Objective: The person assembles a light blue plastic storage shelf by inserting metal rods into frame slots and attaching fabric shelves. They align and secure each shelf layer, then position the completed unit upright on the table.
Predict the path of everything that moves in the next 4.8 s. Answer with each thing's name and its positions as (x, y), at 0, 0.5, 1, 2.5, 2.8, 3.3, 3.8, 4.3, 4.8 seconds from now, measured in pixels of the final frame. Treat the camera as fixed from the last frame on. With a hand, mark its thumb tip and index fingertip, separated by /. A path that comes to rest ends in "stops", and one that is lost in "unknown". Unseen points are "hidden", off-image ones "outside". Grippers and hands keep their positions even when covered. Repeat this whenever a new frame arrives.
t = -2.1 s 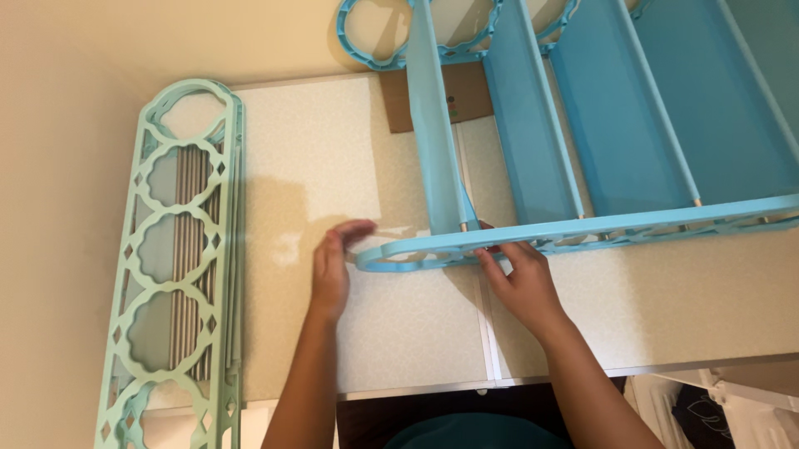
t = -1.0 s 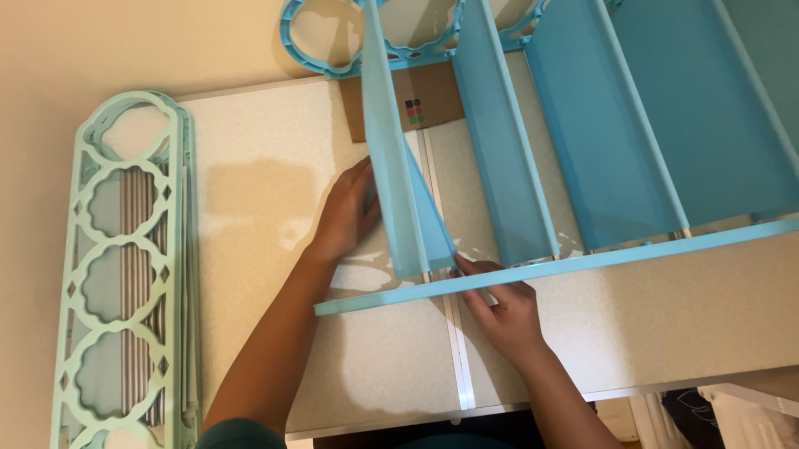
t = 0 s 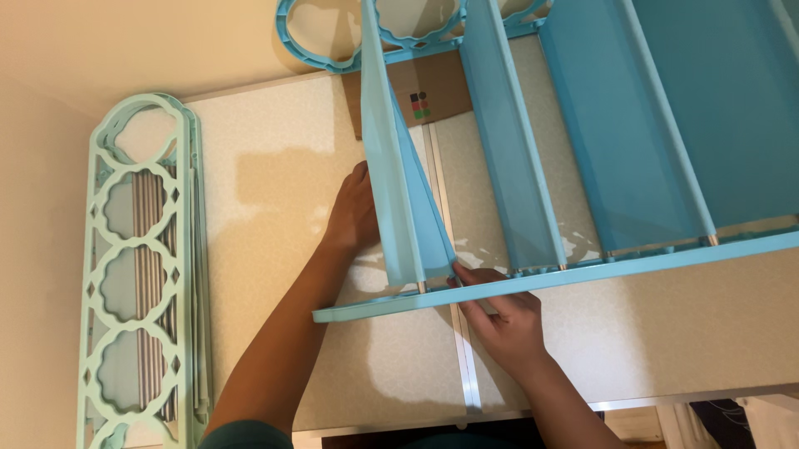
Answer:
light blue plastic shelf rack: (602, 152) (606, 151) (606, 152) (614, 143) (614, 144) (613, 148) (614, 151) (613, 151) (623, 145)
left hand: (398, 202)/(400, 180) (400, 202)/(402, 175) (400, 201)/(401, 175) (337, 306)/(335, 294) (423, 330)/(406, 313) (455, 297)/(443, 284) (455, 296)/(445, 288) (457, 294)/(440, 287) (448, 302)/(436, 279)
right hand: (459, 291)/(458, 264) (459, 293)/(458, 264) (459, 291)/(459, 262) (459, 292)/(459, 258) (462, 292)/(464, 272) (463, 290)/(464, 275) (474, 290)/(456, 274) (453, 279)/(457, 223) (447, 265)/(458, 212)

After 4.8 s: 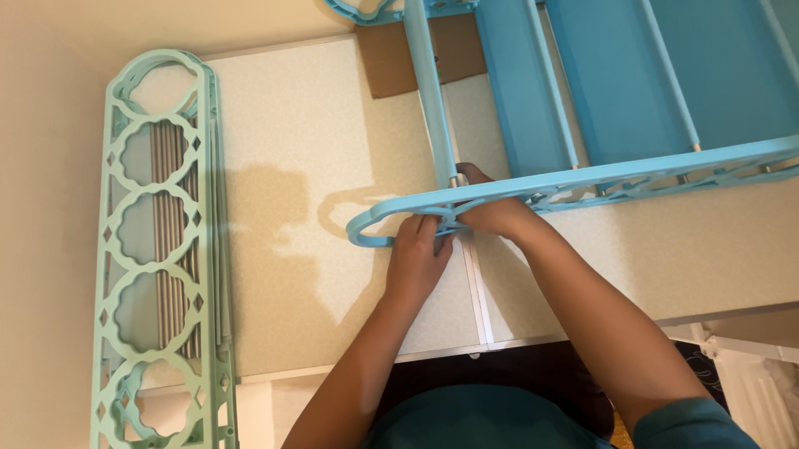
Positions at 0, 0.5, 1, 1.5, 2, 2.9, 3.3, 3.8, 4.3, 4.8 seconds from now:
light blue plastic shelf rack: (605, 90) (610, 91) (607, 96) (605, 97) (603, 81) (601, 72) (595, 76) (606, 74) stops
left hand: (451, 238)/(441, 216) (448, 240)/(436, 213) (449, 239)/(437, 226) (448, 239)/(438, 225) (444, 234)/(441, 213) (433, 233)/(443, 207) (437, 231)/(448, 204) stops
right hand: (450, 208)/(459, 163) (439, 215)/(442, 175) (445, 215)/(462, 178) (452, 215)/(463, 186) (474, 232)/(465, 211) (453, 229)/(457, 211) (452, 232)/(456, 213) (455, 229)/(457, 213) (454, 228)/(458, 209) (454, 227)/(462, 202)

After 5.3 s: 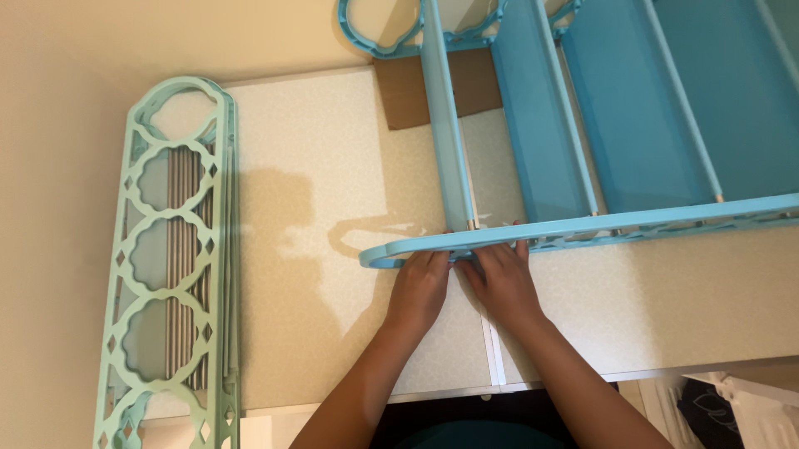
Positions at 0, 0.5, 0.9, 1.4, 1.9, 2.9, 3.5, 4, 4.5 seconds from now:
light blue plastic shelf rack: (618, 118) (612, 122) (616, 120) (627, 122) (618, 123) (623, 134) (598, 106) (619, 126) (612, 122)
left hand: (447, 261)/(450, 233) (451, 259)/(448, 228) (449, 258)/(451, 229) (453, 264)/(456, 229) (450, 252)/(457, 224) (460, 249)/(456, 224) (457, 247)/(459, 224) (463, 249)/(443, 216) (464, 248)/(458, 224)
right hand: (464, 262)/(467, 240) (462, 263)/(459, 256) (463, 261)/(460, 247) (461, 264)/(469, 234) (467, 260)/(464, 242) (480, 246)/(488, 219) (475, 245)/(490, 207) (484, 242)/(494, 206) (477, 246)/(485, 203)

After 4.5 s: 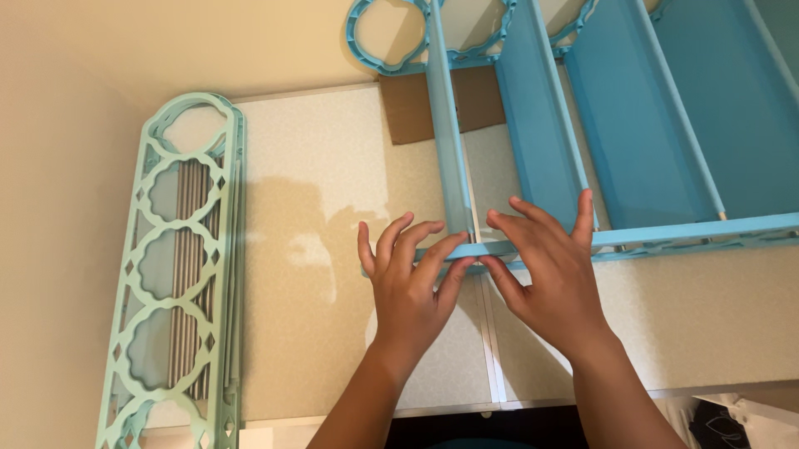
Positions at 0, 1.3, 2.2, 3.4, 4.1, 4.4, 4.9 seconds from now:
left hand: (471, 260)/(464, 237) (473, 262)/(463, 203) (416, 294)/(353, 241) (424, 285)/(427, 251) (436, 315)/(421, 294) (455, 278)/(445, 248) (452, 270)/(452, 256)
right hand: (483, 258)/(492, 217) (479, 262)/(467, 201) (485, 299)/(498, 266) (464, 278)/(471, 252) (469, 272)/(478, 247) (464, 270)/(473, 250) (464, 268)/(474, 238)

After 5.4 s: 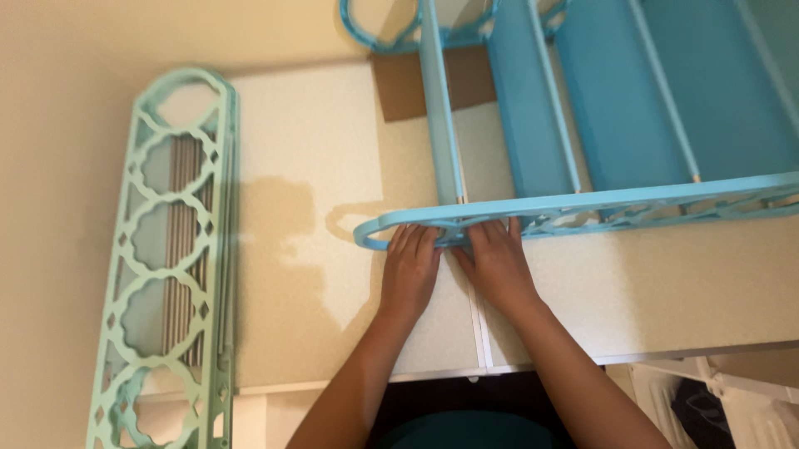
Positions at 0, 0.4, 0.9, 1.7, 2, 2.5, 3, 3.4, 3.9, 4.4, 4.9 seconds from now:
light blue plastic shelf rack: (605, 110) (636, 98) (625, 118) (652, 89) (669, 72) (670, 71) (678, 76) (655, 82) (719, 13) outside outside
left hand: (438, 247)/(434, 223) (432, 278)/(410, 254) (413, 263)/(387, 246) (443, 233)/(418, 209) (459, 222)/(424, 186) (478, 225)/(435, 186) (508, 222)/(455, 169) (510, 228)/(443, 163) (576, 203)/(502, 96) outside outside
right hand: (456, 253)/(463, 223) (543, 255)/(548, 236) (555, 220)/(579, 189) (638, 170)/(665, 154) (692, 144)/(727, 129) (708, 143)/(746, 129) (705, 159)/outside (654, 191)/(759, 125) (793, 143)/outside outside outside

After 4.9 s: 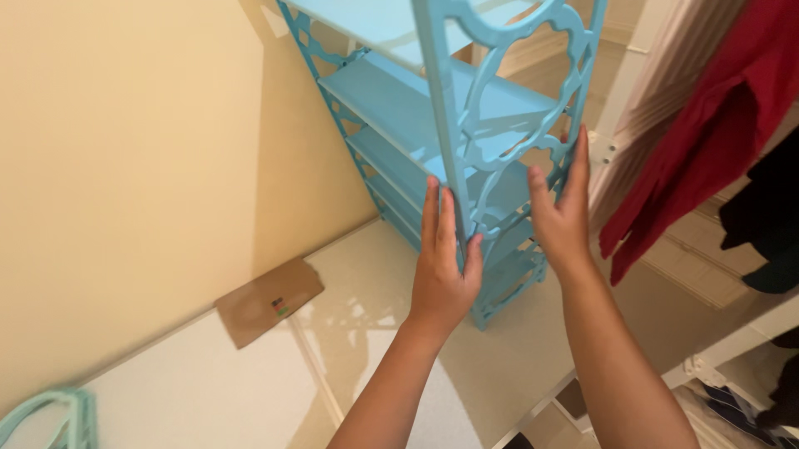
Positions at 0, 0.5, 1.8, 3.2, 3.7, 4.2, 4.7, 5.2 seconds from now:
light blue plastic shelf rack: (456, 140) (483, 137) (512, 161) (434, 228) stops
left hand: (477, 237)/(444, 190) (514, 234)/(503, 188) (545, 273)/(528, 227) (325, 398)/(315, 383) (260, 345)/(234, 336) (257, 324)/(226, 313) (258, 326)/(232, 315) (269, 323)/(247, 310)
right hand: (532, 170)/(582, 130) (493, 284)/(548, 228) (520, 281)/(555, 247) (347, 383)/(344, 358) (330, 308)/(334, 284) (336, 293)/(337, 277) (326, 314)/(327, 289) (322, 318)/(329, 292)

